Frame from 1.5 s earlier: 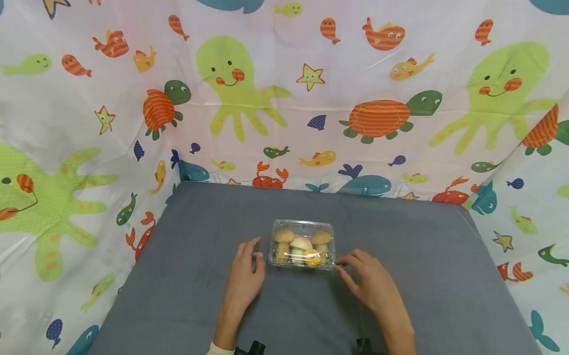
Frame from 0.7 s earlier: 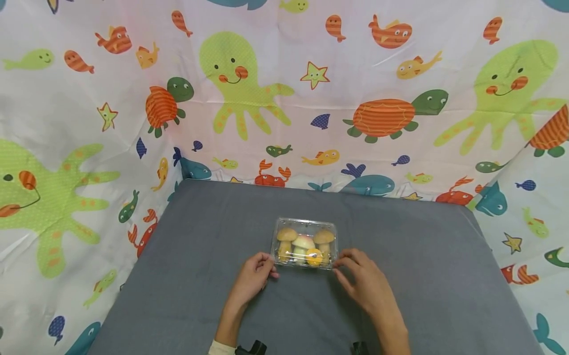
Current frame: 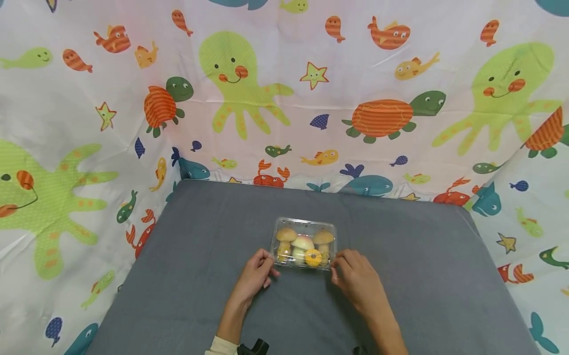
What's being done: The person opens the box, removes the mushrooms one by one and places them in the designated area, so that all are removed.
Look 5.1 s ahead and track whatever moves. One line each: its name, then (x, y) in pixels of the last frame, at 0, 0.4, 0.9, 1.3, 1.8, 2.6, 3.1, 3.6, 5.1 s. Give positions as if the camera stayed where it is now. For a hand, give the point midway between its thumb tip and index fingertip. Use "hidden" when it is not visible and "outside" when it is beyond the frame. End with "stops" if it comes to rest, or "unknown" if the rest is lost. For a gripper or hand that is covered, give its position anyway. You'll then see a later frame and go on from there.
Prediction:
clear plastic hinged box: (304, 244) (303, 244) (305, 244) (306, 244) (307, 243) (308, 237) (308, 234) stops
right hand: (337, 265) (337, 265) (338, 263) (344, 252) (349, 230) (348, 208) (345, 201) (342, 200) (338, 212)

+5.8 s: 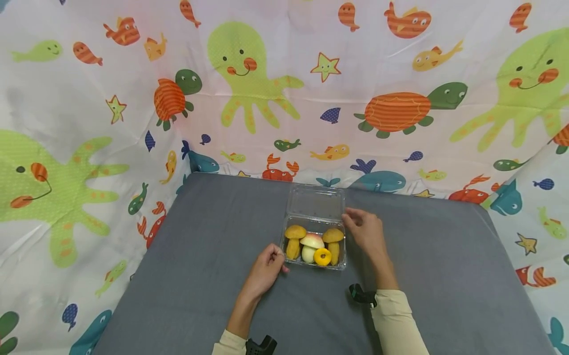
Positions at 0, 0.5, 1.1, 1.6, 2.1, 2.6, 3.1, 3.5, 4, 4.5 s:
tan toy mushroom: (333, 244) (333, 244) (333, 244) (333, 244) (333, 244) (333, 244) (332, 243) (333, 243) (337, 238) (348, 236)
right hand: (346, 212) (346, 214) (350, 215) (348, 229) (341, 237) (336, 237) (334, 236) (337, 234) (344, 229) (354, 226)

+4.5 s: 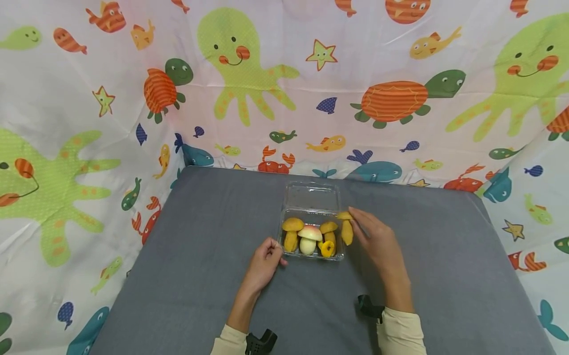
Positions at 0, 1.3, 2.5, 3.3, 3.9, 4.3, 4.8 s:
right hand: (352, 217) (361, 216) (359, 220) (357, 216) (336, 214) (316, 220) (298, 230)

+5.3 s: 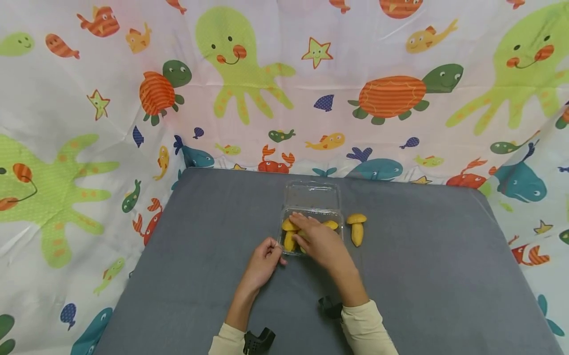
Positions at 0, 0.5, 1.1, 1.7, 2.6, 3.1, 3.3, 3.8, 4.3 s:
tan toy mushroom: (290, 234) (290, 232) (291, 233) (292, 229) (308, 221) (327, 216) (336, 215) (360, 212) (373, 213)
right hand: (294, 227) (293, 223) (294, 223) (296, 216) (311, 209) (330, 203) (340, 203) (365, 200) (378, 202)

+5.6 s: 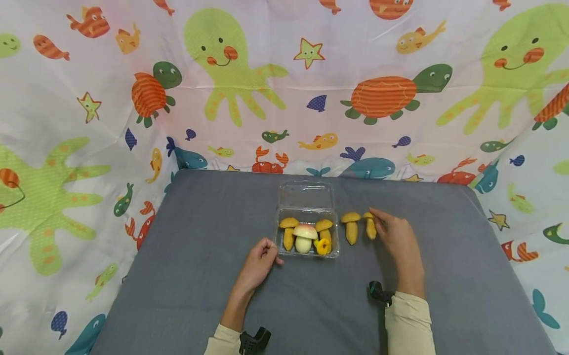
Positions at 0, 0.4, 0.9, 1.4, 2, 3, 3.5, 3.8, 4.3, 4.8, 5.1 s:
right hand: (374, 215) (372, 215) (374, 218) (373, 219) (373, 220) (376, 216) (365, 213) (362, 213) (340, 225) (323, 237) (320, 242)

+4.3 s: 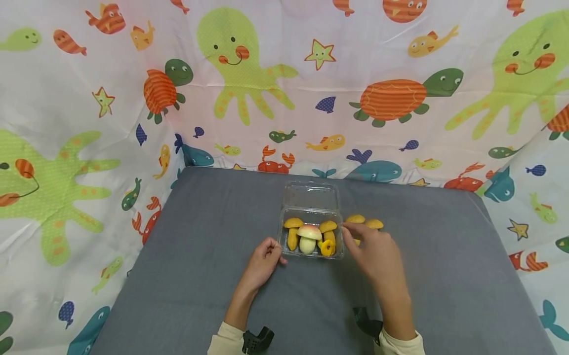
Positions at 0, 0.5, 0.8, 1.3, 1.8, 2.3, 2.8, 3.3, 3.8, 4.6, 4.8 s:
bright yellow curved toy mushroom: (327, 248) (327, 248) (327, 248) (323, 244) (321, 244) (323, 244) (328, 241) (332, 239) (339, 236) (363, 233) (372, 232)
right hand: (344, 228) (327, 239) (324, 243) (322, 249) (327, 241) (329, 236) (332, 231) (334, 226) (343, 223) (370, 221) (380, 221)

